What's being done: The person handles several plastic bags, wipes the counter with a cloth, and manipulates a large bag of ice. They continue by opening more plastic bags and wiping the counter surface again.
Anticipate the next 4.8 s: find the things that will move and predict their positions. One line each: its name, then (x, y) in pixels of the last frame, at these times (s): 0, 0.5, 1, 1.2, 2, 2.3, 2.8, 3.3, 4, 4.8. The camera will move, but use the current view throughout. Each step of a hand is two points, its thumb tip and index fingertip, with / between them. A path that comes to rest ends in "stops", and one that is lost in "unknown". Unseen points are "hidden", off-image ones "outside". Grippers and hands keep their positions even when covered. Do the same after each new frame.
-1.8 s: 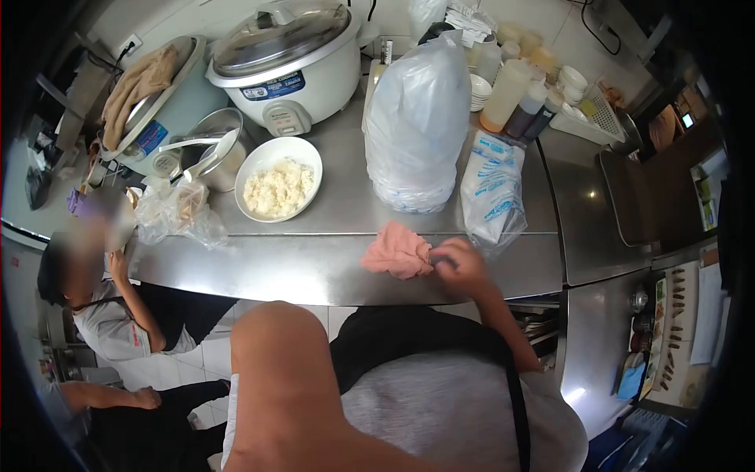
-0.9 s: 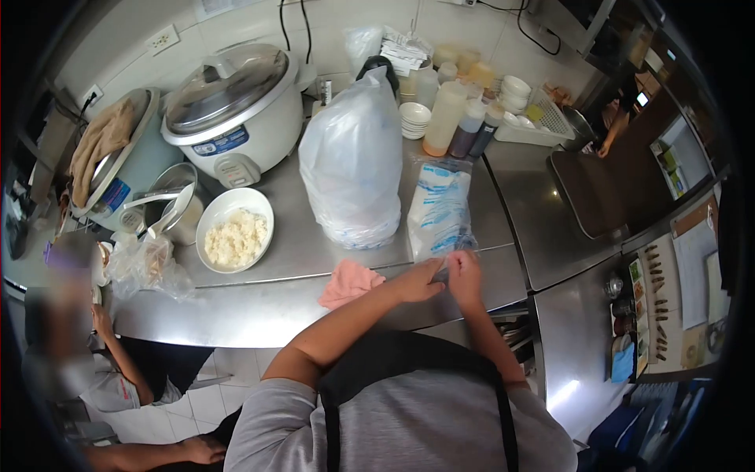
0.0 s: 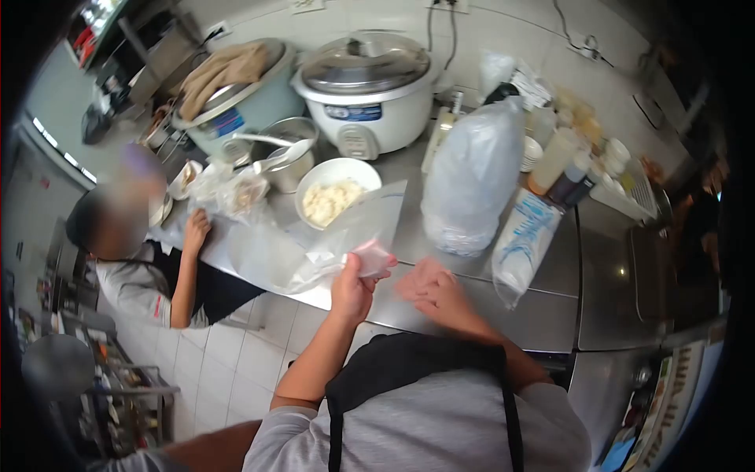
clear plastic bag: (336, 242) (326, 258) (366, 258) (345, 246) (352, 247) (327, 253) (382, 266) (337, 252) (441, 127) (445, 174)
left hand: (348, 252)/(376, 243) (391, 330)/(406, 325) (371, 248)/(366, 229) (331, 234)/(346, 215) (313, 301)/(339, 248) (406, 283)/(415, 274) (371, 259)/(388, 250) (372, 278)/(383, 270) (418, 141)/(456, 147) (431, 207)/(443, 203)
right hand: (418, 302)/(417, 293) (398, 269)/(407, 274) (399, 322)/(393, 305) (424, 274)/(421, 259) (407, 261)/(398, 263) (406, 284)/(398, 285) (494, 245)/(479, 255) (467, 256)/(466, 274) (500, 115)/(489, 124) (496, 216)/(487, 212)

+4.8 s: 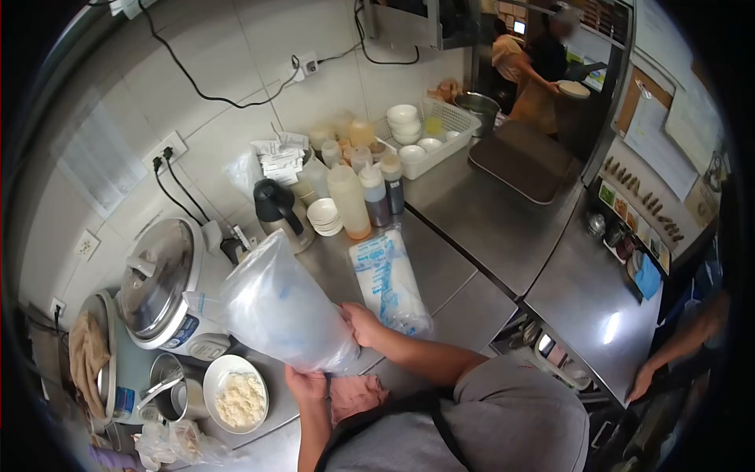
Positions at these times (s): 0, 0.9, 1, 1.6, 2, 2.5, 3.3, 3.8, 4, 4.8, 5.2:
pink cloth: (356, 395) (356, 395) (356, 395) (356, 395) (366, 389) (362, 396) (382, 412) stops
clear plastic bag: (283, 304) (264, 323) (269, 330) (272, 344) (277, 327) stops
left hand: (291, 356)/(296, 343) (292, 361)/(293, 353) (283, 362)/(286, 352) (286, 338)/(287, 328) (293, 348)/(287, 338) (290, 355)/(285, 345) (290, 353)/(291, 350) (291, 357)/(291, 354) (290, 358)/(293, 357) (291, 358)/(292, 355) (337, 383)/(328, 375)
right hand: (344, 303)/(336, 307) (230, 320)/(234, 301) (236, 328)/(244, 309) (246, 339)/(245, 324) (348, 423)/(333, 415) (354, 414)/(350, 410) (387, 359)/(381, 350) (383, 357)/(383, 347) (394, 363)/(396, 357) (395, 333)/(394, 325) (404, 354)/(405, 350)

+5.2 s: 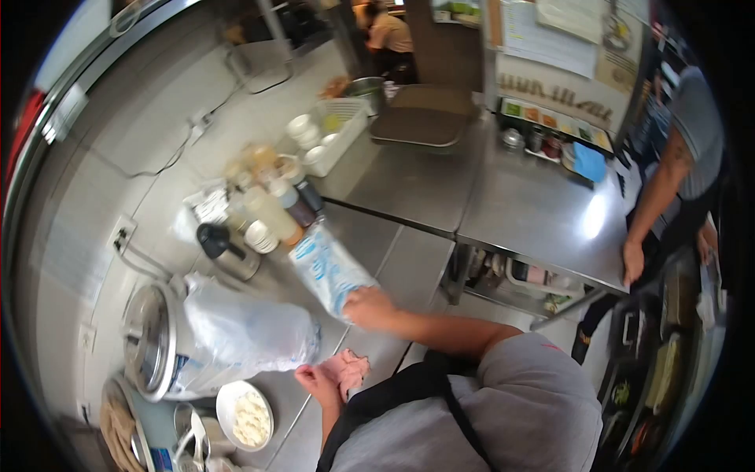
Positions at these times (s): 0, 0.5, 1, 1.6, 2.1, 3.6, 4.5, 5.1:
clear plastic bag: hidden (366, 296) (422, 305) (355, 359) (333, 371) (312, 371) (292, 379) (275, 396)
left hand: (311, 367)/(303, 364) (368, 310)/(365, 297) (315, 300)/(318, 295) (325, 351)/(322, 351) (310, 362)/(297, 357) (283, 366)/(281, 375) (273, 359)/(278, 351) (224, 398)/(231, 400)
right hand: (350, 318)/(350, 315) (381, 337)/(381, 336) (423, 253)/(430, 242) (322, 351)/(317, 339) (304, 357)/(312, 347) (297, 335)/(300, 338) (280, 320)/(267, 321) (289, 353)/(295, 355)

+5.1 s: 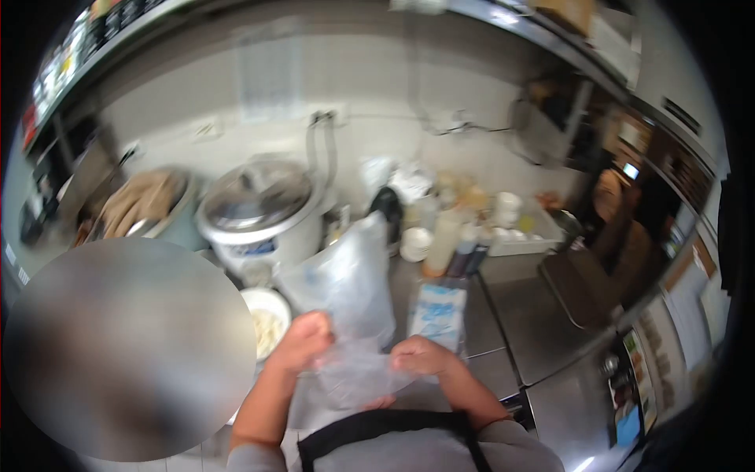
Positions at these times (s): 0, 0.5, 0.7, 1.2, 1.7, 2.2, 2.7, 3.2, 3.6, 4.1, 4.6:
blue-printed pack of plastic bags: (438, 317) (438, 317) (438, 317) (438, 317) (438, 317) (438, 317) (438, 317) (438, 317) (438, 317) (440, 327) (414, 352)
clear plastic bag: (354, 375) (400, 361) (384, 357) (302, 260) (359, 287) (352, 291) (338, 289) (354, 310) (351, 309) (350, 297) (350, 297)
left hand: (325, 340)/(317, 342) (337, 361)/(342, 358) (320, 321)/(332, 327) (284, 265)/(307, 253) (331, 310)/(342, 306) (320, 333)/(331, 328) (333, 330)/(335, 323) (303, 300)/(320, 298) (319, 316)/(327, 309) (329, 360)/(331, 364) outside
right hand: (396, 359)/(392, 362) (453, 306)/(448, 317) (414, 333)/(409, 341) (374, 183)/(362, 182) (380, 301)/(375, 302) (389, 317)/(381, 319) (396, 250)/(409, 232) (336, 280)/(345, 272) (347, 266)/(342, 264) (436, 370)/(437, 369) (366, 402)/(359, 391)

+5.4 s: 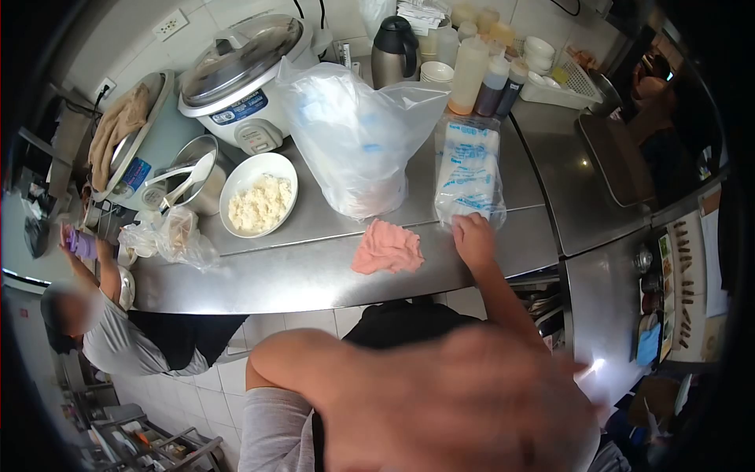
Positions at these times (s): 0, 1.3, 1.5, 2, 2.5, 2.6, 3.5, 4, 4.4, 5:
blue-printed pack of plastic bags: (468, 172) (441, 173) (462, 138) stops
clear plastic bag: hidden (309, 277) (281, 283) (266, 292) (256, 291) (252, 292) (308, 251) (270, 268) (327, 260) (298, 79)
left hand: (499, 448)/(553, 416) (213, 265)/(215, 264) (204, 272)/(205, 274) (226, 271)/(231, 267) (209, 304)/(213, 295) (211, 312)/(212, 300) (261, 253)/(272, 258) (221, 285)/(225, 243) (230, 200)/(250, 196) (257, 78)/(302, 64)
right hand: (457, 229)/(460, 223) (435, 246)/(445, 216) (395, 266)/(389, 247) (302, 326)/(295, 286) (289, 283)/(291, 282) (291, 281)/(291, 283) (371, 235)/(374, 206) (327, 276)/(329, 268) (449, 119)/(405, 125) (403, 90)/(386, 82)

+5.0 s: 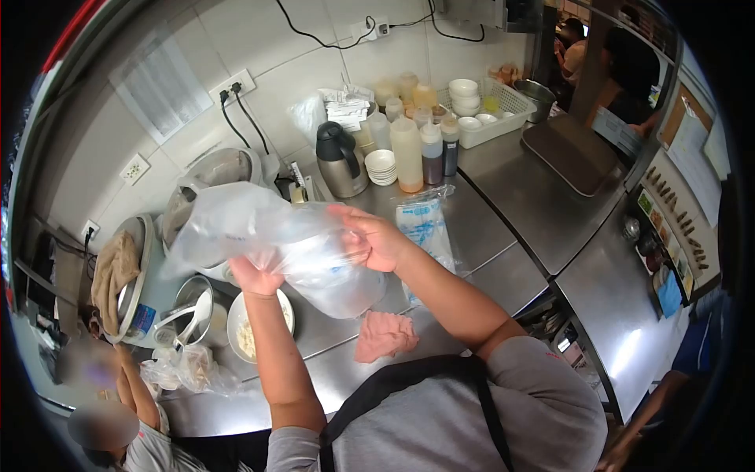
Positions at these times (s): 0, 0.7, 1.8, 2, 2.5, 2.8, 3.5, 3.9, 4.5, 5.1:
blue-printed pack of plastic bags: (425, 240) (425, 240) (425, 240) (425, 240) (425, 240) (425, 240) (425, 240) (425, 240) (416, 262) (406, 273)
tall bundle of layered plastic bags: (336, 271) (336, 271) (326, 258) (329, 264) (316, 265) (312, 275) stops
clear plastic bag: (260, 234) (318, 250) (317, 248) (318, 255) (307, 261) (306, 271) (313, 279) (313, 276) stops
left hand: (226, 238)/(258, 217) (293, 274)/(308, 264) (320, 307)/(331, 293) (325, 309)/(333, 295) (307, 302)/(311, 292) (301, 300)/(303, 294) (284, 292)/(289, 283) (297, 299)/(300, 292) (331, 339)/(334, 347) (432, 325)/(425, 304)
right hand: (346, 218)/(331, 212) (364, 242)/(358, 245) (377, 269)/(371, 275) (377, 268)/(365, 267) (358, 267)/(353, 263) (349, 264)/(344, 268) (331, 249)/(327, 255) (394, 329)/(392, 323) (431, 307)/(432, 300) (428, 309)/(429, 307)

